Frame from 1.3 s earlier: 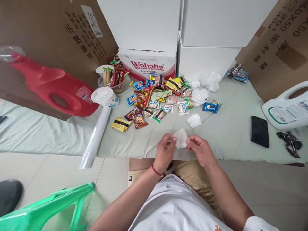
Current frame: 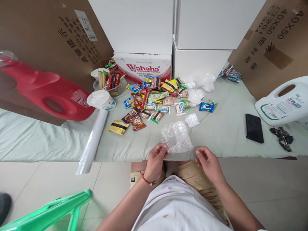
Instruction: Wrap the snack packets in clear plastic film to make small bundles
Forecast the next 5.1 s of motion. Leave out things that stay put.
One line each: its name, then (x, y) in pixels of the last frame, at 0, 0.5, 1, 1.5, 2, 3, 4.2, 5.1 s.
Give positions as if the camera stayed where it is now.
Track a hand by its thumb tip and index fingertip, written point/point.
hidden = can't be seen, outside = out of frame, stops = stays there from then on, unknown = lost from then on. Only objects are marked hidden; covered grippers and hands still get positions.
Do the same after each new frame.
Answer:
clear plastic film sheet: (177, 137) (171, 143) (179, 140) (169, 146) (173, 142) (166, 142) (179, 139) (178, 140)
left hand: (169, 145)/(167, 150) (165, 146)/(167, 153) (154, 144)/(155, 149) (144, 145)/(141, 145) (176, 147)/(172, 145) unknown
right hand: (196, 151)/(197, 154) (179, 147)/(177, 148) (200, 144)/(200, 144) (190, 146)/(190, 145) (180, 161)/(171, 156) (191, 135)/(191, 139) (180, 170)/(174, 169) (195, 116)/(193, 115)

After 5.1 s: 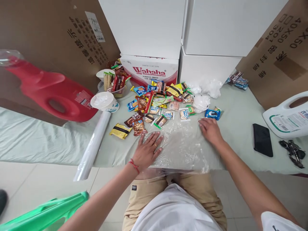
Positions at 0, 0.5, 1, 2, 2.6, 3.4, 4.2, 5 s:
clear plastic film sheet: (182, 148) (174, 152) (174, 152) (174, 152) (174, 152) (173, 151) (171, 157) (171, 151)
white and blue cracker packet: (185, 114) (185, 117) (167, 147) (167, 148) hidden hidden hidden hidden
white and blue cracker packet: (168, 114) (168, 114) (168, 114) (168, 146) (169, 146) hidden hidden hidden
white and blue cracker packet: (154, 110) (154, 110) (154, 110) (154, 110) (155, 110) (169, 148) (169, 148) (169, 144)
left hand: (161, 148)/(164, 137) (159, 150)/(163, 137) (156, 146)/(160, 134) (156, 146)/(161, 135) (156, 146)/(161, 135) (152, 137)/(154, 126) (153, 159)/(158, 159) (163, 156)/(169, 150)
right hand: (200, 123)/(197, 122) (185, 117)/(186, 113) (168, 144)/(170, 146) (172, 151)/(165, 142) (155, 116)/(158, 108) (171, 129)/(169, 117) (175, 157)/(176, 153) (177, 173)/(176, 165)

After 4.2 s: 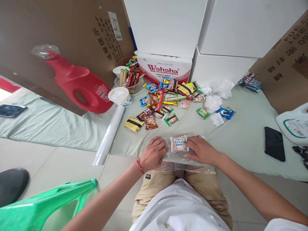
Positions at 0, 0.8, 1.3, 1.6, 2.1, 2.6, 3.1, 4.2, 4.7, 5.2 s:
clear plastic film sheet: (180, 153) (181, 147) (177, 147) (171, 143) (175, 142) (176, 141) (173, 141) (187, 139) (178, 138) (180, 137)
white and blue cracker packet: (179, 144) (180, 140) (181, 140) (178, 140) (176, 142) (176, 141) (174, 141) (187, 140) (178, 138) (180, 138)
left hand: (164, 153)/(168, 153) (174, 151)/(179, 146) (170, 146)/(181, 146) (163, 141)/(169, 137) (156, 137)/(155, 138) (155, 136)/(153, 130) (157, 139)/(153, 139) (178, 141)/(181, 138) (180, 141)/(177, 138) (175, 143)/(173, 136)
right hand: (185, 153)/(186, 148) (187, 168)/(186, 160) (188, 143)/(183, 143) (181, 134)/(180, 136) (186, 136)/(185, 136) (197, 135)/(195, 127) (171, 143)/(168, 136) (191, 133)/(192, 135) (180, 135)/(178, 138) (172, 150)/(170, 141)

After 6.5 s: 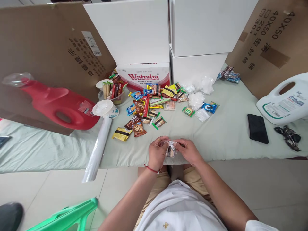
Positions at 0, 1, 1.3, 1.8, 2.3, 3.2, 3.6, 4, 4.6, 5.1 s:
clear plastic film sheet: (171, 148) (222, 82) stops
clear plastic film sheet: (203, 115) (203, 115) (202, 115) (182, 139) (182, 141) (184, 140) (181, 141) (184, 145) (186, 148) (183, 148)
white and blue cracker packet: (171, 148) (222, 82) stops
left hand: (171, 142)/(169, 139) (142, 153)/(144, 148) (142, 161)/(147, 160) (181, 144)/(179, 145) (182, 143)/(180, 147) (177, 144)/(174, 146) (175, 145)/(172, 146) (175, 148)/(174, 149) (172, 141)/(170, 145) (175, 139)/(173, 144)
right hand: (173, 144)/(170, 144) (224, 79)/(221, 83) (203, 116)/(202, 113) (186, 141)/(183, 143) (187, 143)/(186, 142) (203, 140)/(201, 142) (202, 139)/(199, 139) (194, 143)/(188, 143) (202, 148)/(198, 151) (190, 163)/(186, 155)

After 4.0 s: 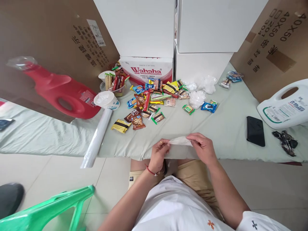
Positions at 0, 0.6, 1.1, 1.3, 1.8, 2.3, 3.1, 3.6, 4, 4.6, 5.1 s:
left hand: (171, 143)/(170, 144) (168, 136)/(166, 140) (172, 134)/(169, 139) (161, 133)/(167, 143) (170, 145)/(165, 147) (157, 117)/(154, 119) (176, 151)/(179, 151) (183, 152)/(184, 152) (195, 154)/(190, 158) (162, 141)/(158, 144) (158, 148)/(155, 151)
right hand: (190, 140)/(184, 140) (198, 145)/(193, 148) (185, 159)/(182, 150) (186, 146)/(184, 147) (195, 137)/(196, 140) (200, 141)/(201, 144) (194, 137)/(193, 138) (198, 148)/(197, 150) (194, 152)/(192, 154) (209, 142)/(208, 144) (192, 153)/(192, 138)

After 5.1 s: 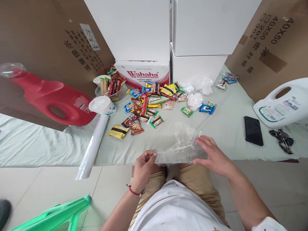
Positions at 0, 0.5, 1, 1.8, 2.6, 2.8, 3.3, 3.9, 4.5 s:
clear plastic film sheet: (180, 146) (161, 145) (171, 141) (171, 139) (146, 140) stops
green snack packet: (187, 111) (187, 111) (187, 111) (186, 111) (156, 120) (169, 112) (167, 138) stops
green-edged brown biscuit packet: (156, 121) (156, 121) (156, 121) (156, 121) (153, 123) (167, 114) (165, 139) hidden hidden
dark-striped biscuit packet: (144, 119) (144, 119) (144, 119) (144, 119) (144, 119) (144, 119) (144, 119) (142, 119) (167, 133)
left hand: (158, 153)/(156, 156) (170, 149)/(162, 140) (146, 134)/(144, 136) (165, 144)/(165, 131) (158, 146)/(161, 136) (158, 143)/(161, 133) (156, 136)/(159, 127) stops
right hand: (194, 157)/(193, 141) (179, 142)/(176, 144) (189, 129)/(190, 133) (186, 113)/(188, 110) (162, 124)/(157, 119) (171, 118)/(170, 111) (172, 143)/(169, 137) (139, 120)/(143, 113) (166, 137)/(165, 133)

